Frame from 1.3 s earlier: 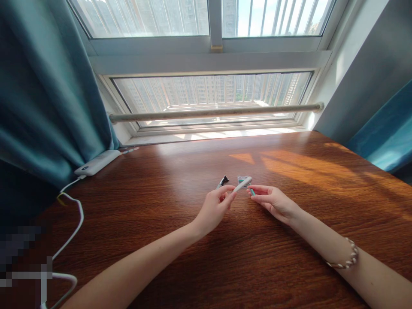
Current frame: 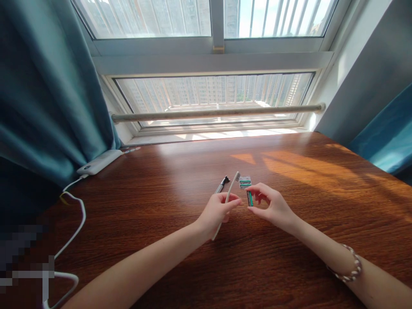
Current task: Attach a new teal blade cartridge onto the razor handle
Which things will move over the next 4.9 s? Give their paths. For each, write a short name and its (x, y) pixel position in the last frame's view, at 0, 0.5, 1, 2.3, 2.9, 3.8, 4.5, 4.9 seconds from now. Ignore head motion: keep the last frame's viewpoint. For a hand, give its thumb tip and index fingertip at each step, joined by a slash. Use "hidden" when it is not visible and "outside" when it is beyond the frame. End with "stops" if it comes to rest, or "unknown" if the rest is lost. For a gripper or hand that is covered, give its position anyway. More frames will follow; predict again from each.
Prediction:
white toothbrush: (226, 204) (225, 204) (225, 204) (225, 205) (228, 200) (231, 199) (226, 193) (229, 198)
teal blade cartridge: (250, 198) (253, 192) (255, 193) (258, 192) (253, 194) (255, 189) stops
left hand: (243, 199)/(241, 203) (240, 199)/(239, 204) (241, 200)/(239, 204) (241, 200)/(239, 204) (241, 198)/(239, 205) (238, 197)/(241, 203) (235, 194)/(239, 196) (237, 198)/(240, 197)
right hand: (249, 208)/(246, 192) (252, 203)/(249, 187) (251, 202)/(249, 188) (251, 202)/(252, 187) (251, 203)/(249, 187) (253, 198)/(253, 185) stops

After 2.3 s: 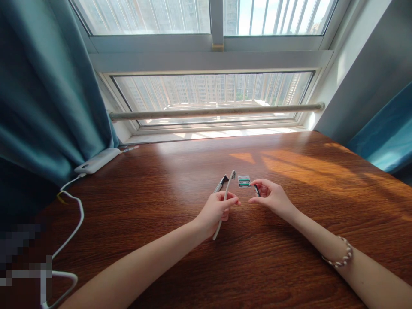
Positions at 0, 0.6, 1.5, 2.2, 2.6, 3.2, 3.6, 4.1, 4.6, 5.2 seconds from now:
white toothbrush: (224, 203) (227, 199) (230, 198) (225, 192) (228, 197) (226, 196) (222, 192) (229, 196) (228, 194) (222, 188)
left hand: (239, 199)/(238, 203) (240, 197)/(238, 204) (237, 196)/(239, 201) (234, 193)/(238, 195) (236, 197)/(239, 196) (234, 195)/(237, 193) (231, 192)/(234, 190) (234, 195)/(237, 192) (234, 195)/(237, 192) (230, 185)/(231, 192)
right hand: (250, 201)/(251, 186) (250, 202)/(248, 186) (252, 197)/(252, 184) (251, 201)/(251, 184) (251, 199)/(252, 183) (252, 198)/(252, 183) (252, 198)/(253, 183) (256, 192)/(256, 180) (261, 188)/(255, 181) (254, 193)/(255, 180)

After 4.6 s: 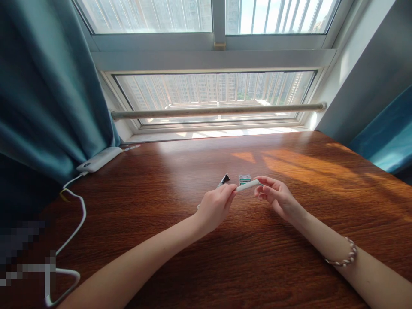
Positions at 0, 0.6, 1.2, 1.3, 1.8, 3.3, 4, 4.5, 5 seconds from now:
white toothbrush: (229, 193) (223, 187) (228, 206) (228, 206) (228, 209) (226, 210) (220, 201) stops
teal blade cartridge: (260, 184) (257, 184) (246, 202) (246, 202) (250, 193) (244, 204) (239, 198) (237, 195) (238, 198)
left hand: (235, 194)/(238, 191) (231, 184)/(232, 191) (245, 201)/(244, 208) (245, 202)/(244, 208) (243, 199)/(243, 203) (239, 190)/(241, 199) (238, 193)/(235, 191) (237, 193)/(237, 193) (239, 197)/(239, 191)
right hand: (262, 188)/(256, 181) (255, 192)/(256, 180) (246, 211)/(245, 195) (246, 213)/(244, 196) (248, 200)/(250, 188) (248, 205)/(236, 201) (239, 199)/(236, 196) (239, 201)/(243, 192) (239, 205)/(240, 187)

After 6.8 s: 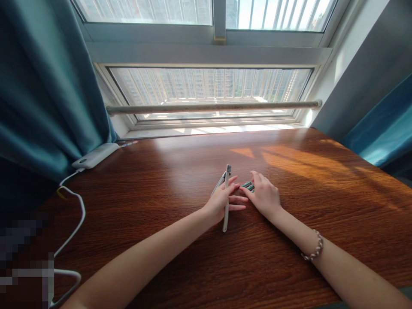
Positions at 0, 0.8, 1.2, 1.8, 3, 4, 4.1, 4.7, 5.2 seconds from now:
white toothbrush: (227, 198) (225, 198) (226, 199) (227, 200) (227, 201) (234, 214) (234, 215) (233, 210) (229, 209)
left hand: (238, 184)/(237, 176) (236, 184)/(236, 178) (239, 185)/(238, 179) (239, 186)/(239, 180) (239, 187)/(238, 181) (249, 196)/(253, 200) (249, 195)/(253, 199) (246, 192)/(248, 200) (239, 186)/(245, 199)
right hand: (244, 186)/(251, 173) (253, 199)/(254, 180) (253, 198)/(252, 187) (253, 199)/(252, 196) (254, 195)/(254, 198) (254, 198)/(253, 200) (254, 198)/(253, 200) (253, 211)/(246, 197) (249, 212)/(249, 197)

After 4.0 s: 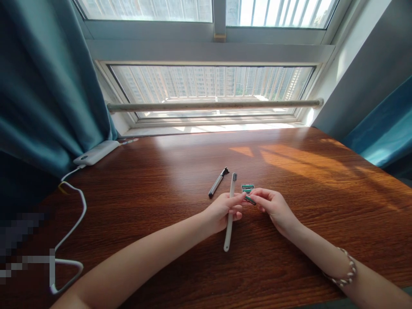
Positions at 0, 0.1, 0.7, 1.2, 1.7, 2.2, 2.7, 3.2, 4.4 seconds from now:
white toothbrush: (230, 212) (231, 213) (229, 208) (226, 207) (222, 195) (226, 185) (225, 185) (226, 183) (226, 187)
teal blade cartridge: (250, 199) (249, 199) (246, 200) (246, 200) (250, 179) (250, 184) (252, 181) stops
left hand: (246, 194)/(250, 198) (245, 193)/(250, 197) (243, 190)/(245, 198) (236, 184)/(242, 198) (231, 175)/(238, 188) (237, 184)/(238, 186) (236, 183)/(239, 186) (235, 184)/(238, 183) (238, 187)/(241, 185)
right hand: (251, 196)/(250, 198) (251, 196)/(250, 198) (249, 209)/(243, 195) (246, 210)/(246, 195) (250, 188)/(249, 177) (251, 192)/(249, 179) (252, 190)/(250, 177) stops

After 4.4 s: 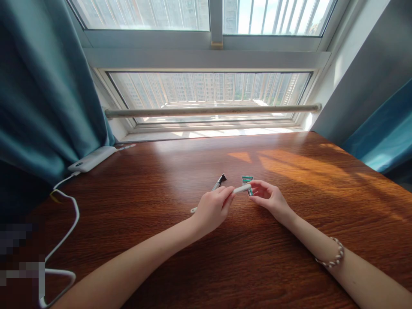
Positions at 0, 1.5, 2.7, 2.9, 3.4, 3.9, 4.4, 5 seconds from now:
white toothbrush: (222, 197) (224, 207) (228, 202) (226, 200) (228, 203) (223, 199) (227, 204) (224, 201)
teal blade cartridge: (250, 191) (240, 208) (252, 190) stops
left hand: (234, 196)/(238, 194) (244, 206)/(240, 212) (238, 192)/(246, 202) (237, 193)/(242, 201) (239, 196)/(243, 202) (238, 196)/(241, 203) stops
right hand: (250, 198)/(248, 186) (244, 216)/(238, 200) (256, 196)/(250, 186) (257, 197)/(250, 187) (255, 199)/(250, 186) (252, 199)/(249, 186) stops

